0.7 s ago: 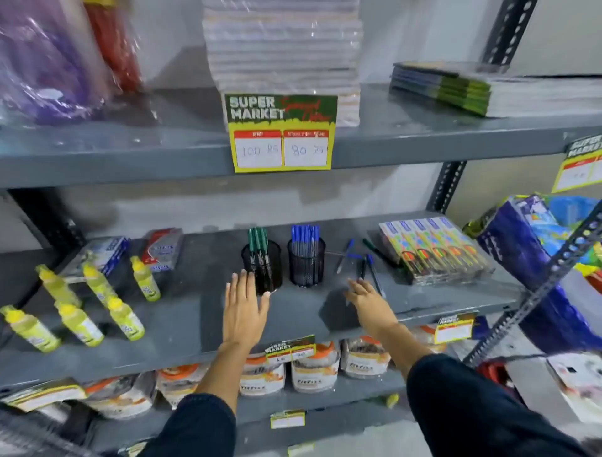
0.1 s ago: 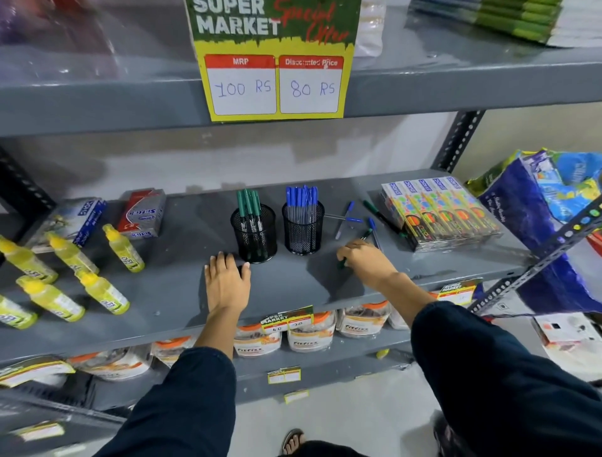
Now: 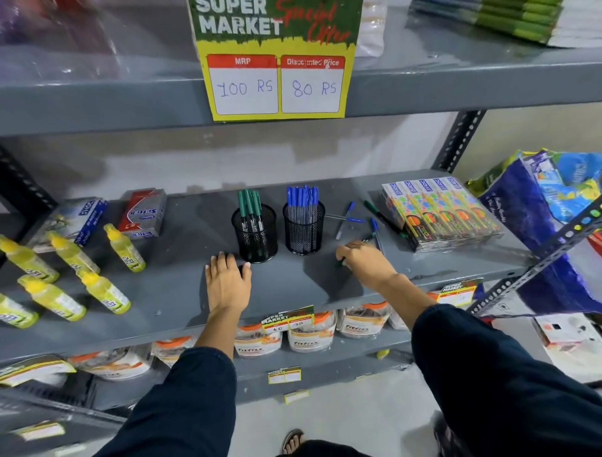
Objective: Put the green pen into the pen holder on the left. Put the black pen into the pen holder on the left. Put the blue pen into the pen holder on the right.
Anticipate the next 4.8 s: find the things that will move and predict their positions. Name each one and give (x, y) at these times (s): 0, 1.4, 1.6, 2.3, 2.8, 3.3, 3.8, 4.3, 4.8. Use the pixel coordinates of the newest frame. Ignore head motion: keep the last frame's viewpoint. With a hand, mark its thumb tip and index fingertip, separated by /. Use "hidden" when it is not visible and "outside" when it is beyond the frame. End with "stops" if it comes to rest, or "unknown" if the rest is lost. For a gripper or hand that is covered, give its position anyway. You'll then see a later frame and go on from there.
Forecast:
black pen with green cap: (384, 219) (384, 219) (384, 219) (332, 196) (293, 178) (251, 210) (240, 219) stops
blue ballpoint pen: (342, 219) (342, 219) (342, 219) (342, 219) (342, 219) (342, 219) (340, 218) (337, 217) (336, 171)
right hand: (350, 262)/(343, 255) (299, 179)/(300, 162) (360, 197)/(358, 187) (372, 205)/(367, 200) (294, 165)/(298, 138) (254, 208)/(247, 182) (347, 197)/(341, 191) (358, 225)/(353, 218) (354, 159)/(354, 143)

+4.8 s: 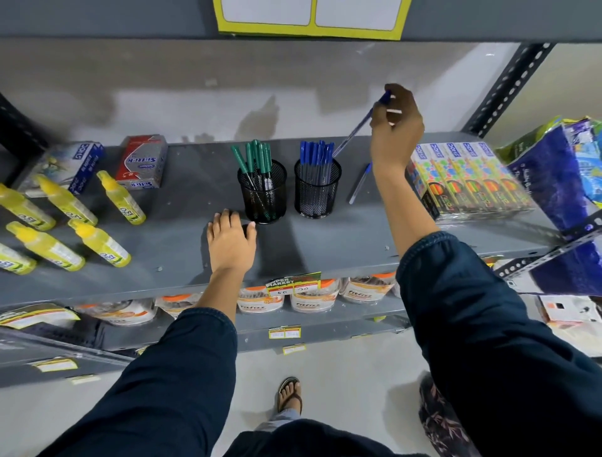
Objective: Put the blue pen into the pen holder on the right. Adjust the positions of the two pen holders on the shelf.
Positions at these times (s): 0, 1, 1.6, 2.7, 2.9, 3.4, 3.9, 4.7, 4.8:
blue ballpoint pen: (359, 184) (359, 184) (356, 208) hidden hidden hidden hidden hidden hidden
blue ballpoint pen: (392, 203) (392, 203) (392, 203) hidden hidden (349, 136) (318, 164) hidden hidden
left hand: (249, 224)/(234, 216) (248, 224)/(233, 214) (249, 223)/(233, 214) (248, 224)/(234, 214) (248, 224)/(234, 214) (248, 224)/(233, 215) (248, 224)/(234, 214) (283, 200)/(244, 174) (282, 199)/(246, 178)
right hand: (382, 112)/(385, 92) (350, 186)/(357, 175) (360, 198)/(360, 188) (381, 185)/(391, 171) (386, 207)/(387, 197) (364, 115)/(372, 94) (317, 165)/(317, 140) (302, 190)/(329, 166) (303, 192)/(329, 170)

